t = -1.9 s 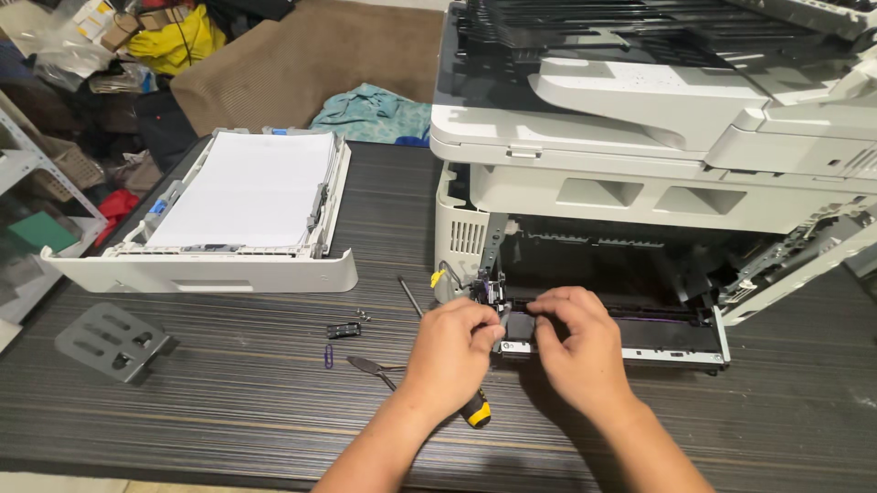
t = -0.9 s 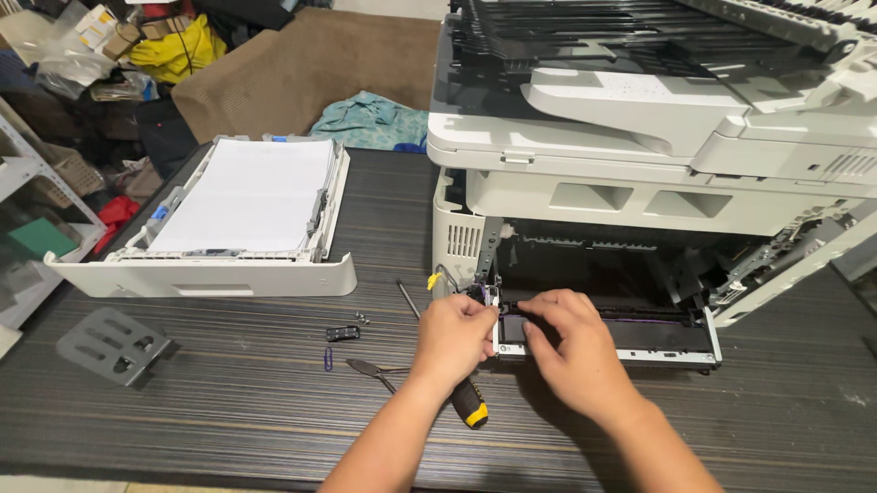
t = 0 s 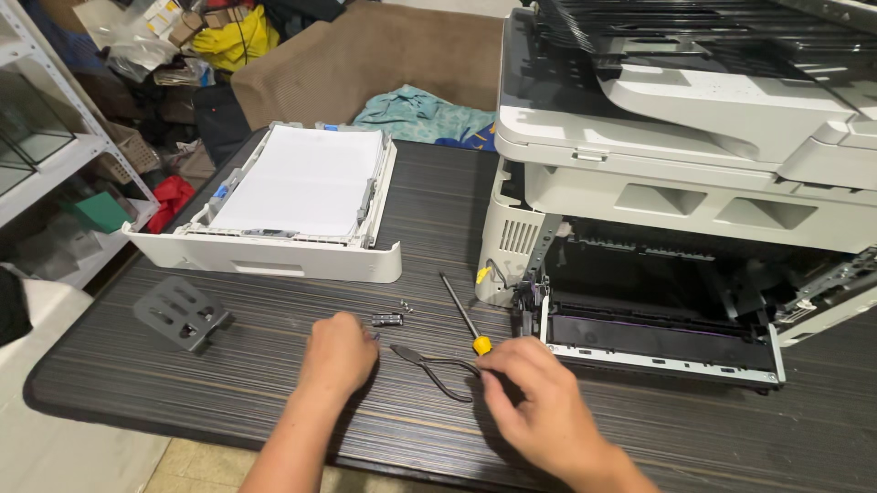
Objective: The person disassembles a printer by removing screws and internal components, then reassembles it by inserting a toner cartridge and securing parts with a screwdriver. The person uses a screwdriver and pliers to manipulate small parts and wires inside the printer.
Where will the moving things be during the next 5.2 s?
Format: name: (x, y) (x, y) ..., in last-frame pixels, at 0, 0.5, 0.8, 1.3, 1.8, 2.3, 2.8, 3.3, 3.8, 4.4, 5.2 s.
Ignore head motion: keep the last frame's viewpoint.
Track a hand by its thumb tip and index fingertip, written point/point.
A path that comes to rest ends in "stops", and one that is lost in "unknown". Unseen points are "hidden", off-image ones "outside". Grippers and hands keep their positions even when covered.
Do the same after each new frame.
short purple wire: (457, 326) (504, 313) (561, 293) (604, 292) (592, 309) (603, 306) (620, 290) (640, 308) (647, 358) (632, 366) (639, 312)
left hand: (372, 342)/(363, 337) (496, 320)/(495, 316) (543, 270)/(549, 272) (588, 313)/(589, 292) (575, 329)/(582, 312) (582, 321)/(588, 304) (597, 322)/(609, 315) (615, 337)/(628, 329) (626, 344)/(633, 357) (607, 345)/(614, 356) (618, 320)/(609, 318)
right hand: (486, 380)/(484, 363) (510, 318)/(502, 321) (574, 304)/(564, 300) (598, 317)/(588, 306) (592, 326)/(583, 326) (605, 333)/(603, 336) (642, 321)/(621, 316) (662, 333)/(653, 323) (650, 336)/(642, 331) (626, 351)/(637, 348) (692, 357)/(660, 355)

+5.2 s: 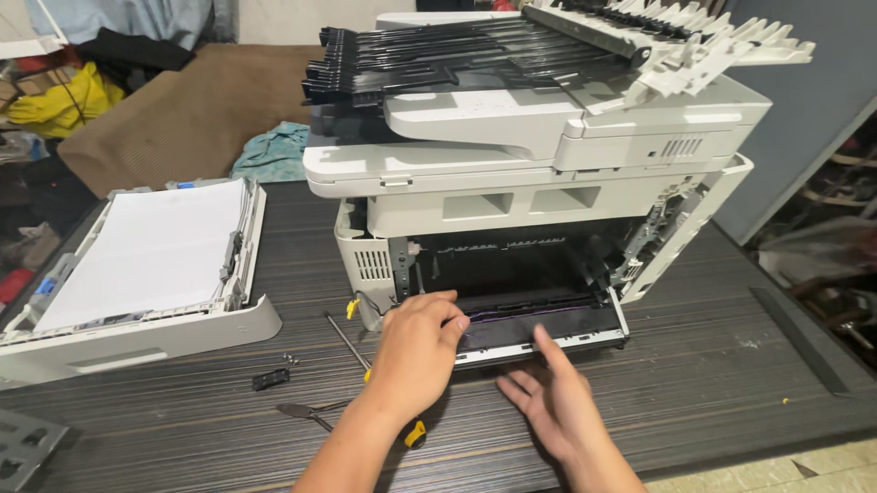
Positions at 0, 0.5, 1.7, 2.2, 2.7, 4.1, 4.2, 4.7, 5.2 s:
black printer fuser unit with metal frame: (518, 333) (560, 345) (572, 403) (513, 350) (505, 348) (524, 338) stops
short purple wire: (460, 314) (451, 280) (511, 403) (469, 365) (475, 368) hidden hidden hidden (499, 254)
left hand: (463, 321)/(458, 321) (431, 295)/(437, 295) (488, 391)/(496, 396) (456, 379)/(470, 382) (458, 379)/(468, 382) (427, 435)/(420, 429) (417, 423)/(413, 412) (398, 393)/(393, 370) (483, 273)/(488, 263)
right hand: (543, 335)/(527, 339) (592, 332)/(573, 333) (570, 373)/(530, 368) (495, 325)/(479, 330) (490, 321)/(474, 330) (366, 365)/(365, 356) (363, 363)/(362, 354) (351, 351)/(355, 346) (540, 288)/(531, 264)

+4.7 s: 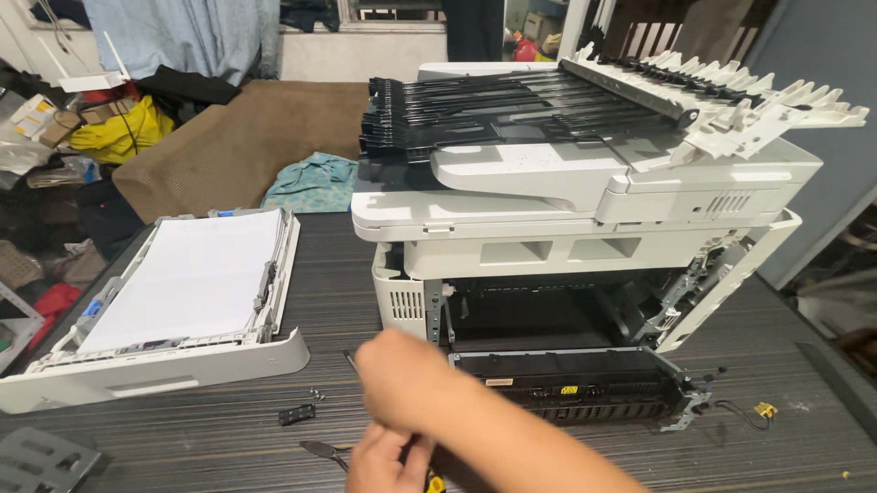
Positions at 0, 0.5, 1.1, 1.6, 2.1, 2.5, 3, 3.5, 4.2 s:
short purple wire: hidden (544, 304) (600, 303) (568, 326) (495, 331) (408, 312) (439, 302) (474, 298) (744, 345)
dark metal pliers: (329, 452) (329, 452) (329, 452) (329, 452) (329, 452) (329, 452) hidden hidden (832, 356)
small metal spring: hidden (575, 325) (602, 337) (578, 370) (488, 384) (411, 360) (443, 344) (479, 337) hidden
left hand: (427, 436)/(423, 411) (527, 323)/(530, 312) (588, 320)/(591, 314) (590, 344)/(586, 346) (502, 368)/(498, 360) (418, 335)/(417, 335) (444, 322)/(442, 318) (483, 321)/(481, 315) (746, 362)/(738, 353)
right hand: (383, 390)/(387, 384) (586, 343)/(577, 316) (617, 351)/(618, 308) (598, 329)/(586, 323) (507, 338)/(495, 337) (388, 436)/(388, 430) (344, 474)/(344, 459) outside (773, 350)/(763, 341)

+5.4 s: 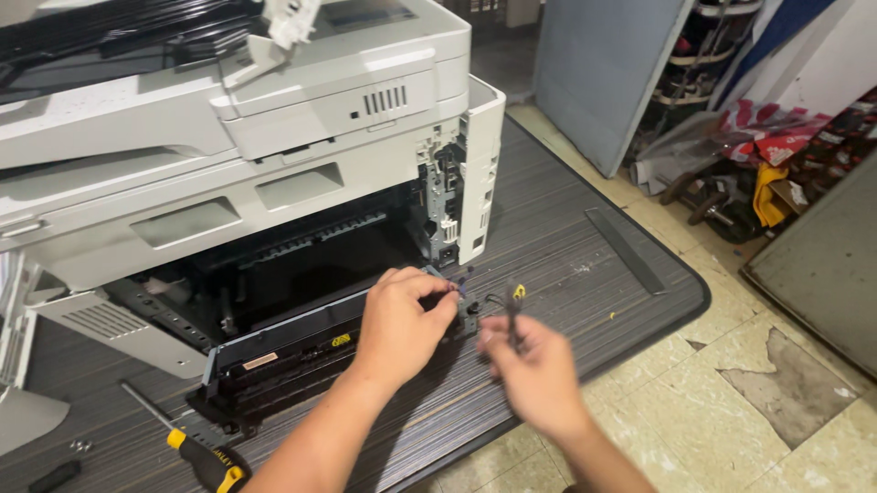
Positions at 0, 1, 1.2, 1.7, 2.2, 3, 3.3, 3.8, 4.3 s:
black printer fuser unit with metal frame: (315, 353) (315, 353) (315, 353) (315, 353) (315, 353) (315, 353) (315, 353) (315, 353) (296, 355)
dark metal pliers: (513, 323) (482, 352) (481, 353) (511, 335) (517, 337) (482, 305) (475, 301) (477, 295) (469, 295)
left hand: (452, 298)/(449, 290) (454, 302)/(452, 294) (454, 306)/(452, 296) (453, 289)/(450, 286) (461, 284)/(450, 285) (457, 284)/(443, 288) (458, 283)/(442, 288) (453, 285)/(443, 286) (429, 334)/(447, 286)
right hand: (487, 338)/(483, 327) (450, 348)/(448, 322) (449, 348)/(449, 323) (476, 352)/(467, 331) (546, 375)/(529, 352) (530, 321)/(514, 300) (521, 312)/(499, 292) (517, 302)/(495, 288) (510, 302)/(499, 294)

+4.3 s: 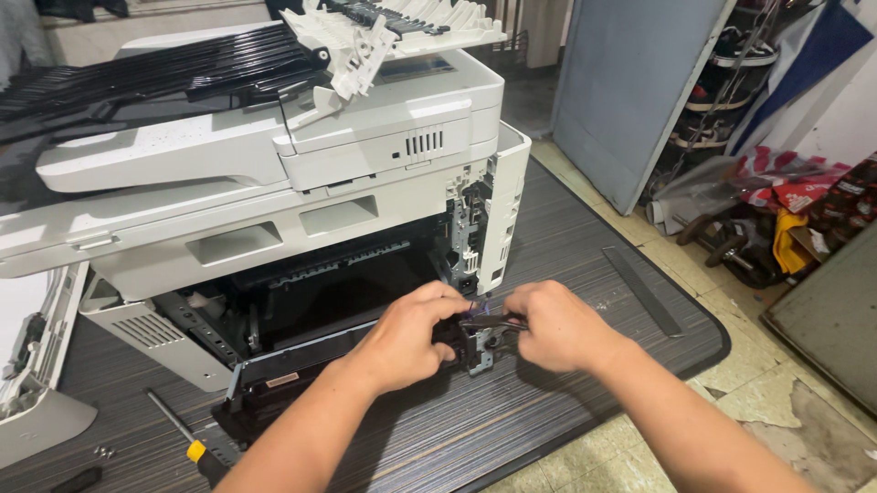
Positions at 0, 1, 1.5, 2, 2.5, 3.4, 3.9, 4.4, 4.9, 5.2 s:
black printer fuser unit with metal frame: (326, 373) (325, 373) (320, 376) (321, 379) (321, 376) (312, 391) stops
short purple wire: hidden hidden hidden (474, 338) (473, 333) (469, 333) (421, 329) (35, 466) outside outside
dark metal pliers: (496, 322) (494, 315) (529, 290) (486, 364) (503, 323) (505, 324) (514, 310) (91, 464) outside outside
left hand: (453, 359)/(471, 312) (450, 356)/(463, 327) (453, 348)/(468, 325) (452, 341)/(471, 324) (455, 346)/(461, 326) (456, 346)/(449, 345) (406, 349)/(388, 348) (17, 487)/outside outside outside
right hand: (531, 330)/(520, 322) (521, 326)/(501, 312) (555, 310)/(541, 296) (470, 380)/(492, 357) (508, 337)/(497, 324) (490, 336)/(496, 333) (482, 320)/(494, 316) outside/(117, 480) outside outside

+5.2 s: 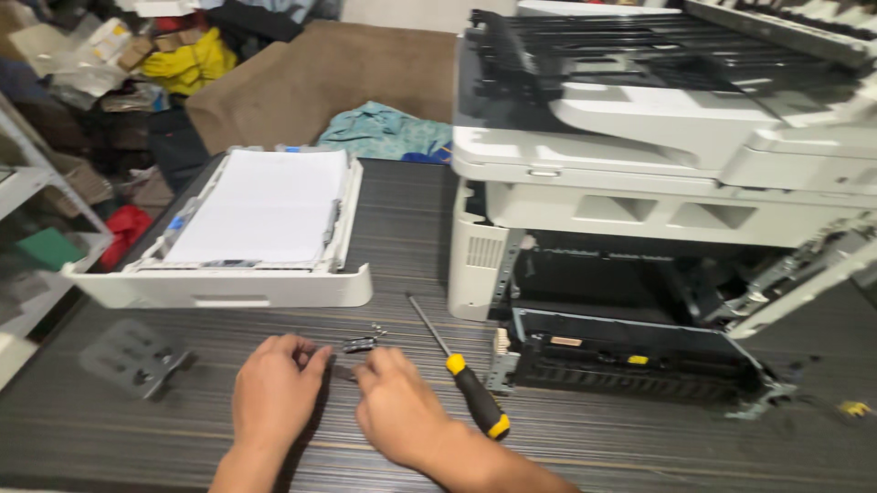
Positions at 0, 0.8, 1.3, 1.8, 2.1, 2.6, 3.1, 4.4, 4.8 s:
black printer fuser unit with metal frame: (630, 362) (651, 356) (654, 357) (649, 357) (649, 364) (750, 386) (826, 415) (614, 366) (631, 352)
left hand: (328, 350)/(309, 352) (511, 373)/(496, 348) (508, 373)/(491, 361) (504, 377)/(492, 350) (518, 392)/(511, 372) (580, 450)/(592, 428) (659, 451)/(625, 401) (622, 370)/(630, 372) (626, 371)/(618, 397)
right hand: (364, 403)/(355, 371) (661, 364)/(620, 369) (673, 351)/(634, 357) (675, 376)/(649, 374) (658, 348)/(628, 346) (772, 361)/(736, 356) (854, 433)/(806, 355) (619, 349)/(573, 328) (819, 369)/(809, 353)

